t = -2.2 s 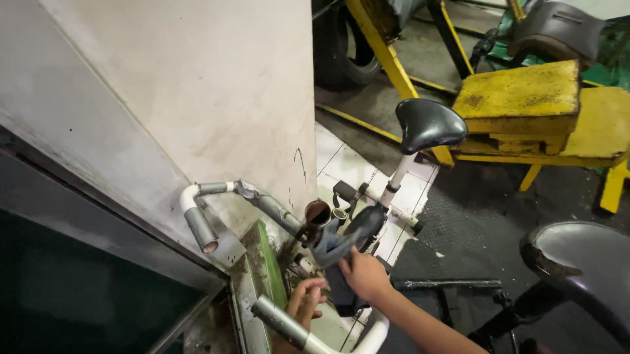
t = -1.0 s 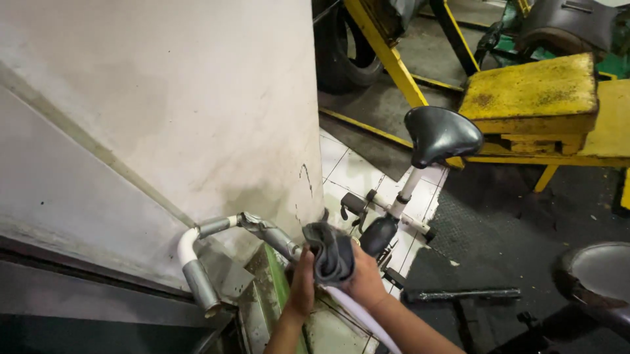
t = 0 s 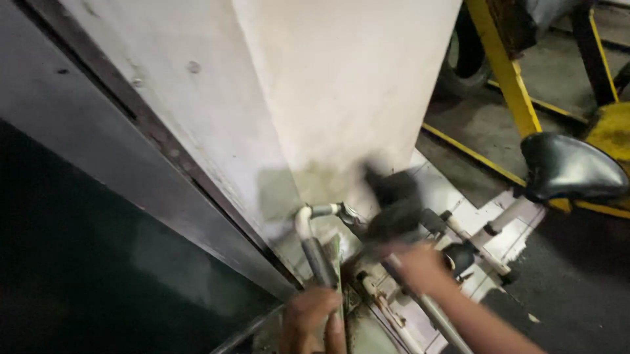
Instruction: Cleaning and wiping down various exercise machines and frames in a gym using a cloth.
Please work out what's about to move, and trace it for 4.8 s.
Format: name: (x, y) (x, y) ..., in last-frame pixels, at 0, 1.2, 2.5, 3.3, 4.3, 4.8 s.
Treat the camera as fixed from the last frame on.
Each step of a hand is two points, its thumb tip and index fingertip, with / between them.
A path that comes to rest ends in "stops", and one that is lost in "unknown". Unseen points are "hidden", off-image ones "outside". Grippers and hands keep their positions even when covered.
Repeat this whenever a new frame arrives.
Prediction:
dark grey cleaning cloth: (392, 208) (445, 323) (461, 283) (457, 263) (436, 309) (447, 327)
left hand: (343, 305)/(337, 292) (390, 309)/(384, 284) (431, 276)/(442, 252) (432, 275)/(442, 254) (433, 274)/(442, 253) (416, 295)/(392, 277)
right hand: (400, 263)/(398, 246) outside/(426, 346) (451, 290)/(467, 270) (460, 278)/(466, 249) (448, 329)/(442, 296) (466, 334)/(448, 310)

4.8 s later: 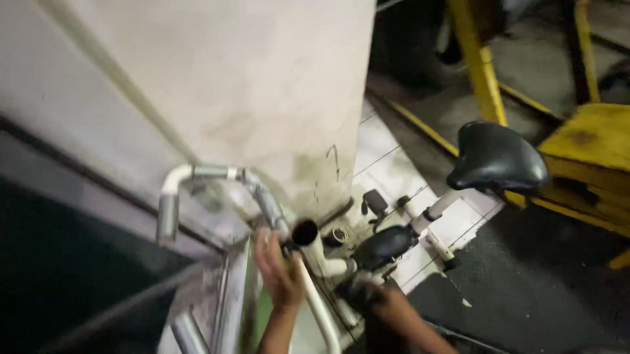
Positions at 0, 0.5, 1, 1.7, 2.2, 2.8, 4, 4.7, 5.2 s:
dark grey cleaning cloth: (359, 293) (329, 242) (376, 267) (293, 343) (339, 326) (366, 284) (399, 234) (372, 238) (401, 223)
left hand: (298, 257)/(277, 238) (355, 290)/(338, 272) (351, 293)/(328, 280) outside/(294, 353) outside (353, 320)/(338, 305) (375, 260)/(367, 248) (359, 261)/(352, 238) (393, 243)/(383, 220)
right hand: (375, 301)/(365, 277) (334, 259)/(330, 230) (378, 251)/(378, 245) outside/(301, 332) (350, 346)/(345, 314) (375, 271)/(361, 277) (391, 248)/(394, 231) (370, 261)/(364, 253) (403, 237)/(400, 218)

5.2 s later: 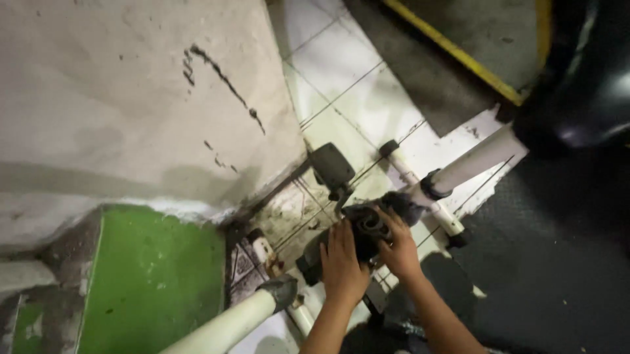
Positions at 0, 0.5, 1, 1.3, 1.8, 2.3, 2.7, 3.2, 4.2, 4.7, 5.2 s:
dark grey cleaning cloth: (379, 221) (417, 210) (353, 165) (372, 196) (448, 197) outside outside outside hidden hidden outside
left hand: (364, 262)/(345, 222) (370, 271)/(357, 226) (374, 279)/(357, 225) (376, 277)/(359, 228) (424, 233)/(395, 203) outside outside outside unknown
right hand: (382, 245)/(378, 212) (410, 231)/(418, 216) (361, 186)/(360, 164) (371, 229)/(371, 208) (449, 207)/(448, 187) outside outside outside unknown

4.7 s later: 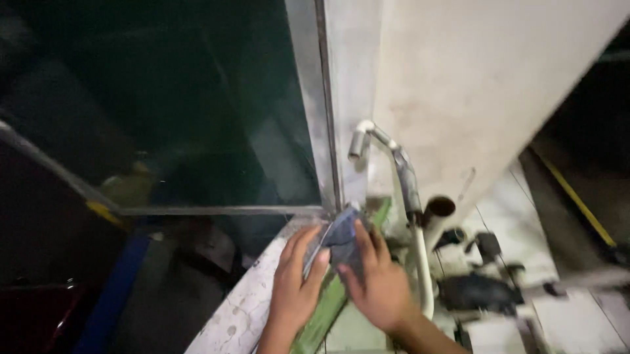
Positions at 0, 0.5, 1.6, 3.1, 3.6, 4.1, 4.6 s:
dark grey cleaning cloth: (340, 241) (450, 310) (430, 217) (430, 210) (458, 230) (488, 226) (477, 245)
left hand: (326, 257)/(317, 233) (357, 267)/(336, 221) (454, 204)/(436, 172) (413, 191)/(396, 182) (415, 196)/(406, 190) (421, 194)/(413, 189) (439, 199)/(423, 192)
right hand: (345, 274)/(360, 224) (448, 312)/(451, 303) (415, 212)/(412, 197) (415, 214)/(419, 207) (459, 217)/(456, 216) (482, 206)/(485, 198) (484, 223)/(481, 217)

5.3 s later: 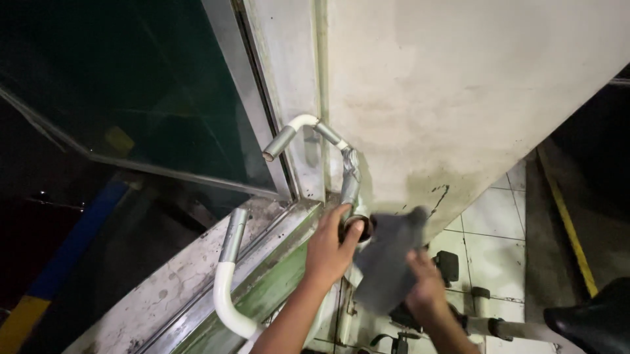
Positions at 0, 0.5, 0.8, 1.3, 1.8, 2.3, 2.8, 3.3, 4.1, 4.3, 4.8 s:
dark grey cleaning cloth: (389, 258) (413, 246) (394, 237) (365, 262) (348, 254) (365, 249) (362, 254) (366, 239) (373, 203) (206, 253) (184, 248)
left hand: (360, 227)/(348, 209) (425, 331)/(424, 302) (419, 298)/(391, 242) (354, 264)/(359, 218) (333, 251)/(330, 223) (344, 247)/(334, 214) (343, 234)/(329, 204) (343, 226)/(321, 199) (260, 272)/(250, 247) (183, 277)/(172, 251) (119, 294)/(118, 263)
right hand: (409, 268)/(408, 250) (441, 232)/(393, 220) (426, 258)/(398, 238) (413, 241)/(404, 222) (398, 246)/(389, 243) (403, 251)/(396, 233) (386, 246)/(382, 227) (369, 233)/(397, 192) (387, 190)/(387, 190) (220, 305)/(208, 269) (153, 234)/(173, 217)

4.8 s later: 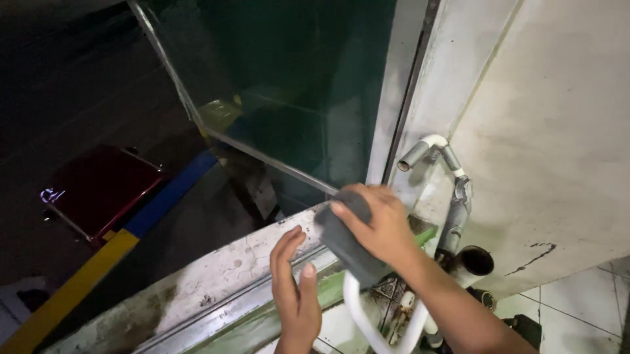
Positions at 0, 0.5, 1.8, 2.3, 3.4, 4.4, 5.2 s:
dark grey cleaning cloth: (349, 236) (376, 236) (438, 154) (450, 160) outside outside outside
left hand: (310, 262)/(305, 236) (289, 236)/(298, 223) (424, 152)/(429, 133) (444, 163)/(440, 132) outside outside outside
right hand: (329, 218)/(340, 207) (375, 197)/(372, 203) (440, 164)/(453, 143) (455, 136)/(459, 128) outside outside unknown

